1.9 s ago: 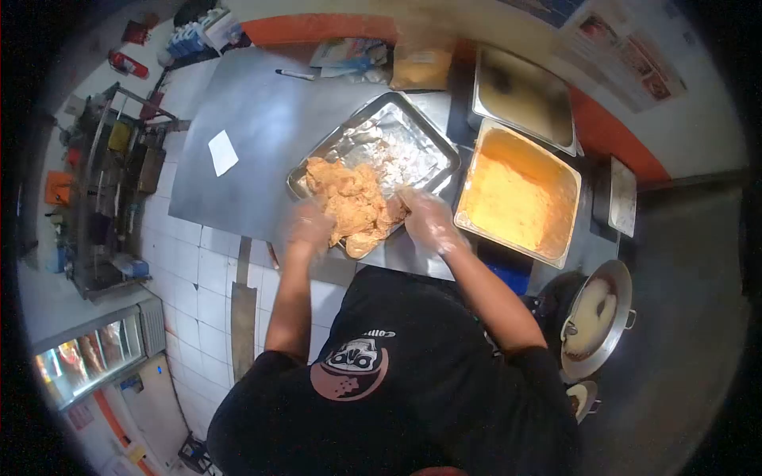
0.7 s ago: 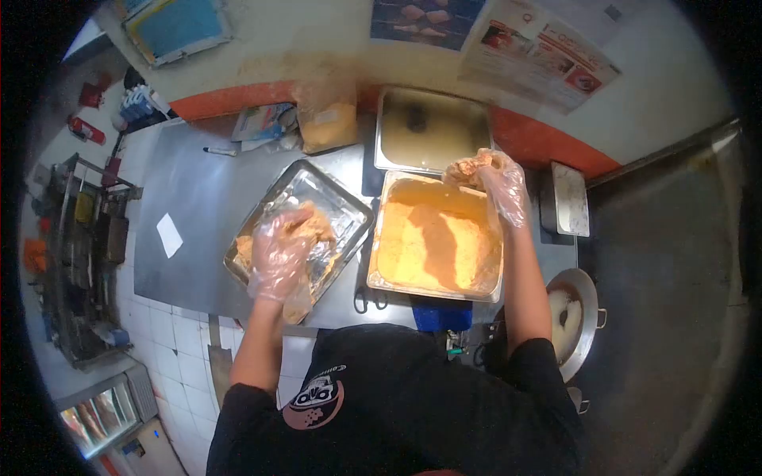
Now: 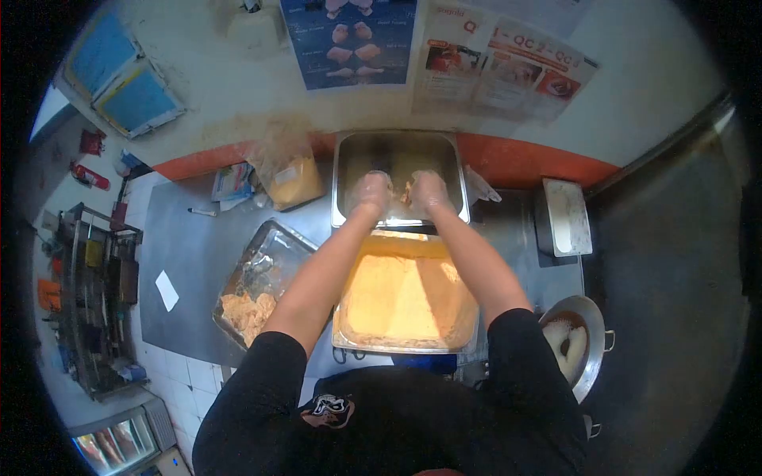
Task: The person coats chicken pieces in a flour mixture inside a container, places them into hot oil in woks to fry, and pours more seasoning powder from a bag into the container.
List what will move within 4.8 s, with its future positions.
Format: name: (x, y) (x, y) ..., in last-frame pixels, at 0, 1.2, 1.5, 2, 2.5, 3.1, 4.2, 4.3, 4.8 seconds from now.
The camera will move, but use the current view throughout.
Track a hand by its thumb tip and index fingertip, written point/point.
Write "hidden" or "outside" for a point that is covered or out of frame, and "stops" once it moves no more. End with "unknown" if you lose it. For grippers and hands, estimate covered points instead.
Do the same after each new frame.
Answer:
floured chicken piece: (408, 193) (428, 242) (420, 295) stops
floured chicken piece: (383, 198) (399, 243) (382, 292) stops
floured chicken piece: hidden hidden hidden (268, 307) (291, 285) (325, 265) (415, 194) (413, 192) (416, 183)
floured chicken piece: hidden hidden hidden (248, 318) (253, 313) (259, 282) (376, 194) (376, 193) (381, 182)
left hand: (385, 192)/(384, 188) (390, 255)/(395, 242) (356, 293)/(359, 272) (235, 330)/(229, 322) (230, 321)/(226, 310) (225, 303)/(223, 285) (375, 185)/(374, 185) (378, 185)/(376, 184) (385, 173)/(381, 167)
right hand: (411, 188)/(416, 183) (428, 245)/(424, 227) (395, 282)/(392, 266) (255, 326)/(252, 313) (263, 289)/(264, 283) (293, 270)/(292, 270) (413, 183)/(418, 183) (413, 180)/(419, 180) (423, 173)/(423, 169)

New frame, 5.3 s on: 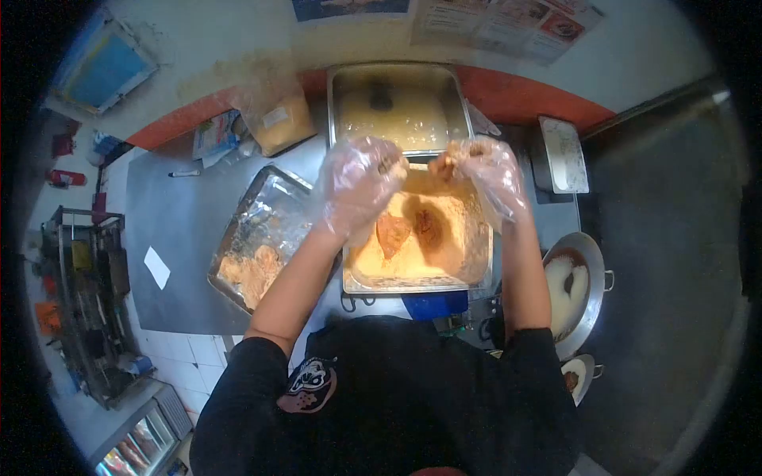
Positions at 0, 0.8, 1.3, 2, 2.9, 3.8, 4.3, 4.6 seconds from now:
floured chicken piece: (443, 167) (412, 204) stops
floured chicken piece: (388, 174) (398, 257) stops
floured chicken piece: hidden (274, 252) (279, 244) (286, 233) (411, 122) (408, 124) (411, 121) (422, 133)
floured chicken piece: hidden (246, 290) (244, 290) (244, 274) (356, 118) (386, 121) (382, 119) (394, 130)
left hand: (397, 169)/(396, 155) (247, 311)/(238, 300) (246, 301)/(236, 288) (242, 283)/(231, 277) (348, 120)/(336, 115) (387, 110)/(379, 111) (389, 110)/(376, 112) (395, 135)/(387, 124)
right hand: (455, 161)/(451, 155) (262, 269)/(269, 260) (263, 257)/(268, 247) (264, 240)/(269, 237) (409, 106)/(413, 101) (413, 104)/(418, 105) (420, 109)/(425, 109) (442, 128)/(443, 126)

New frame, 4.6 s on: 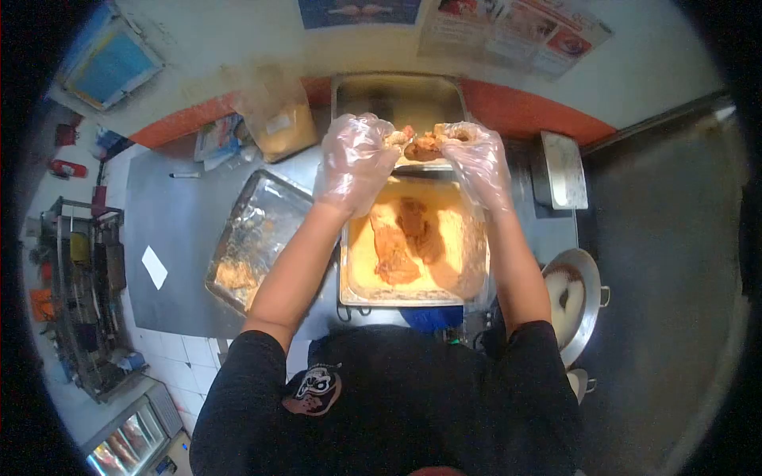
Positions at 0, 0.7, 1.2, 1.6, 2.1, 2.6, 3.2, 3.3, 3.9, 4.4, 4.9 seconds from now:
floured chicken piece: (424, 146) (410, 243) stops
floured chicken piece: (395, 143) (375, 249) stops
floured chicken piece: (269, 327) (269, 327) (269, 327) (269, 327) (269, 327) (273, 313) (281, 288) (281, 286) (288, 273) (288, 270) (384, 170)
floured chicken piece: (240, 316) (240, 316) (240, 316) (240, 316) (240, 316) (233, 314) (250, 306) (247, 306) (261, 298) (247, 287) (291, 200)
floured chicken piece: hidden hidden (264, 290) (274, 287) (275, 262) stops
left hand: (397, 150)/(389, 138) (290, 268)/(294, 239) (247, 317)/(244, 306) (253, 317)/(245, 302) (244, 314)/(241, 303) (260, 322)/(257, 311) (252, 307)/(247, 296) (251, 309)/(247, 296) (275, 303)/(279, 282) (252, 292)/(250, 277) (294, 191)/(293, 160)
right hand: (443, 145)/(445, 143) (421, 231)/(415, 215) (271, 306)/(267, 301) (265, 291)/(267, 284) (284, 265)/(283, 245) (282, 314)/(284, 309) (286, 281)/(290, 276) (284, 282)/(286, 276) (293, 261)/(300, 255) (291, 266)/(294, 263) (396, 154)/(392, 146)

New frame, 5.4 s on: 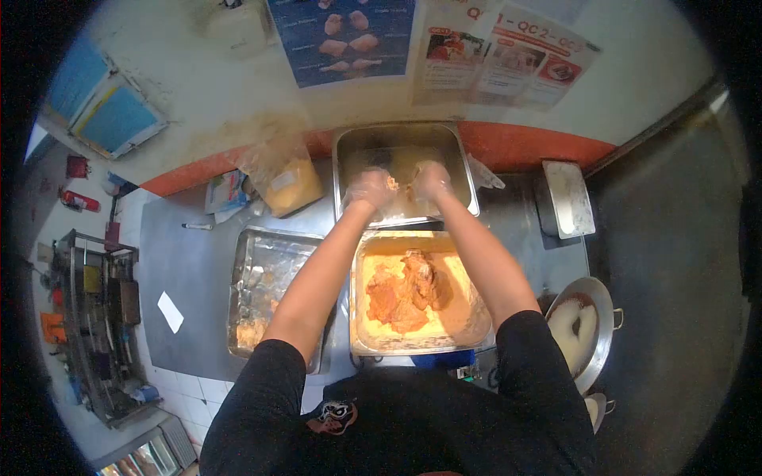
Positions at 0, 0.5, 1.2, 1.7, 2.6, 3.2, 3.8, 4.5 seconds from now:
floured chicken piece: (410, 190) (405, 193) (440, 233) (447, 254) (456, 283) stops
floured chicken piece: (386, 188) (388, 184) (400, 229) hidden hidden hidden hidden hidden
floured chicken piece: (288, 313) (288, 313) (288, 313) (288, 313) (279, 306) (285, 302) (381, 195) (410, 197)
floured chicken piece: (251, 333) (251, 333) (251, 333) (251, 333) (258, 328) (252, 328) (327, 209) (381, 195)
left hand: (391, 190)/(385, 181) (387, 184)/(380, 179) (397, 240)/(391, 217) (318, 301)/(327, 272) (257, 334)/(250, 325) (251, 332)/(243, 320) (330, 217)/(323, 198) (387, 192)/(383, 188)
right hand: (416, 180)/(418, 176) (407, 176)/(409, 177) (460, 237)/(458, 228) (382, 292)/(374, 276) (273, 316)/(278, 298) (281, 301)/(284, 298) (392, 190)/(389, 188) (405, 192)/(409, 189)

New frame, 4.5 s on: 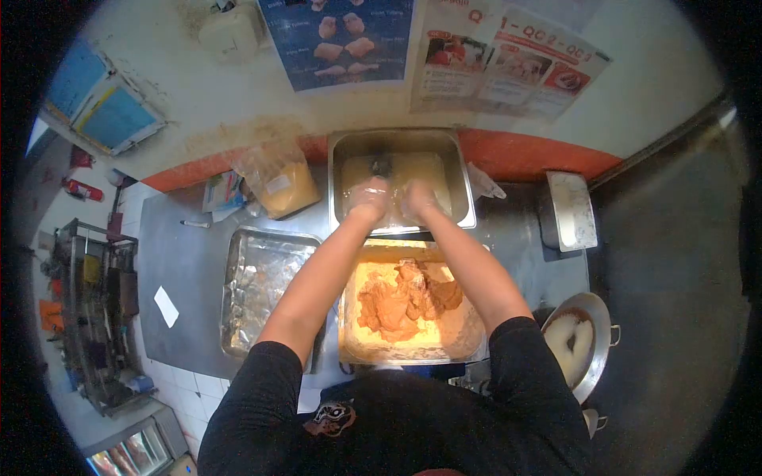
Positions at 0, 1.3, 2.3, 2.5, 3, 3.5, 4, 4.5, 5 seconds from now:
plastic bag of seasoning powder: (282, 183) (282, 183) (289, 164) (325, 251) (459, 298) (471, 284) (478, 274) (494, 305) (457, 302)
floured chicken piece: (407, 205) (427, 299) hidden hidden hidden hidden hidden hidden hidden
floured chicken piece: (376, 202) (403, 297) hidden hidden hidden hidden hidden hidden hidden
left hand: (383, 199)/(379, 195) (392, 322)/(411, 293) (247, 148)/(248, 134) (243, 207)/(253, 178) (400, 291)/(405, 281) (397, 279)/(403, 273) (410, 258)/(414, 251) (438, 296)/(443, 287) (396, 298)/(397, 292)
right hand: (403, 200)/(407, 196) (434, 310)/(433, 284) (417, 329)/(409, 307) (411, 298)/(359, 289) (487, 329)/(492, 308) (505, 327)/(519, 295) (515, 318)/(531, 290) (537, 336)/(551, 311) (497, 330)/(509, 306)

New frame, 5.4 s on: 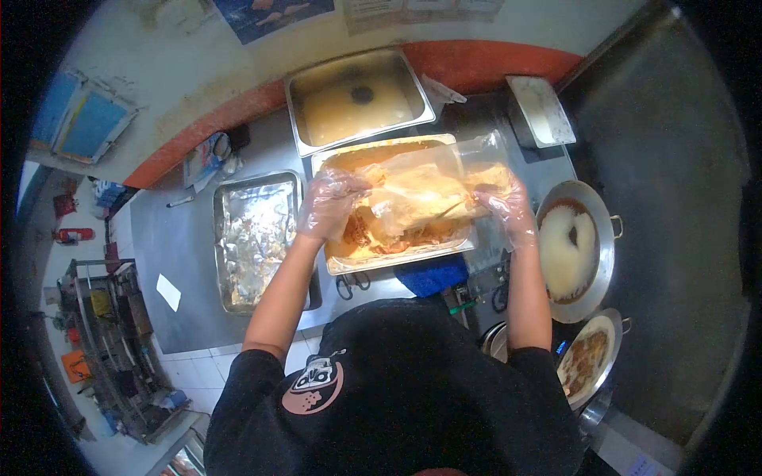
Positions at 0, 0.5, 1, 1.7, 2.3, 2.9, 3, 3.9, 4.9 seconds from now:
plastic bag of seasoning powder: (430, 188) (462, 171) (453, 137) (244, 97) (250, 120) (260, 119) stops
left hand: (361, 190)/(365, 186) (407, 149)/(406, 144) (438, 54)/(437, 47) (203, 81)/(203, 71) (216, 106)/(216, 100) (333, 201)/(312, 166) (367, 217)/(351, 185) (378, 213)/(389, 209) (362, 197)/(380, 192)
right hand: (475, 196)/(480, 170) (504, 180)/(510, 165) (476, 148)/(439, 155) (392, 192)/(375, 201) (423, 202)/(417, 209) (397, 216)/(411, 183) (399, 212)/(416, 186) (405, 221)/(428, 209) (386, 184)/(381, 187)

